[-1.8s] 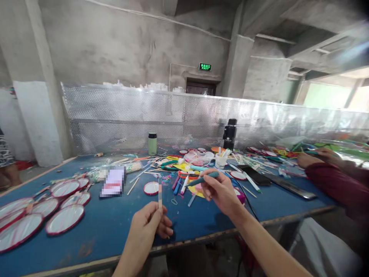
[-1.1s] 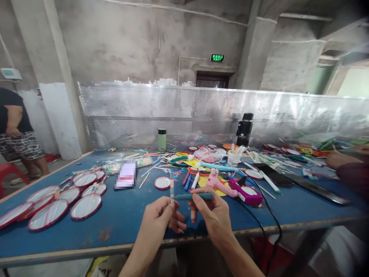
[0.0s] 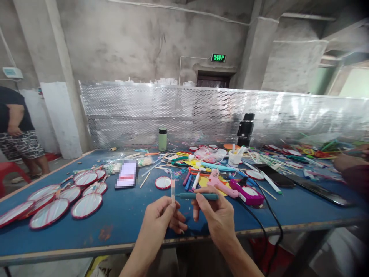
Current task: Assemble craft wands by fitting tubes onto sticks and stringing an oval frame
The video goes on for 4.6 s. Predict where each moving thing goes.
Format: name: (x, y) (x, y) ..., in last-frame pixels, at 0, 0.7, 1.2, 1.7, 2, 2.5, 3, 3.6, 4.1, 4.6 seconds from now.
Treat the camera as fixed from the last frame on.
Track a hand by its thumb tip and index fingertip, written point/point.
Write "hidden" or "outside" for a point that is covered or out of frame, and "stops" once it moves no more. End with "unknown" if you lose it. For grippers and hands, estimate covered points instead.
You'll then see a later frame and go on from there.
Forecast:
dark teal marker: (198, 196) hidden hidden hidden hidden hidden hidden hidden hidden (202, 183)
blue marker: (187, 178) (187, 178) (192, 179) (200, 181) (207, 193) (197, 184) (190, 183) stops
magenta marker: (189, 183) (189, 183) (189, 183) (189, 183) (189, 183) (189, 183) (185, 181) (190, 169) (209, 191) (196, 203)
right hand: (198, 194)/(197, 194) (207, 185)/(204, 187) (188, 184)/(189, 187) (195, 183)/(195, 182) (212, 190)/(208, 189) (197, 179)/(193, 180) (186, 182)/(187, 184) (187, 172)/(186, 173) (203, 191)/(201, 189) (191, 202)/(189, 203)

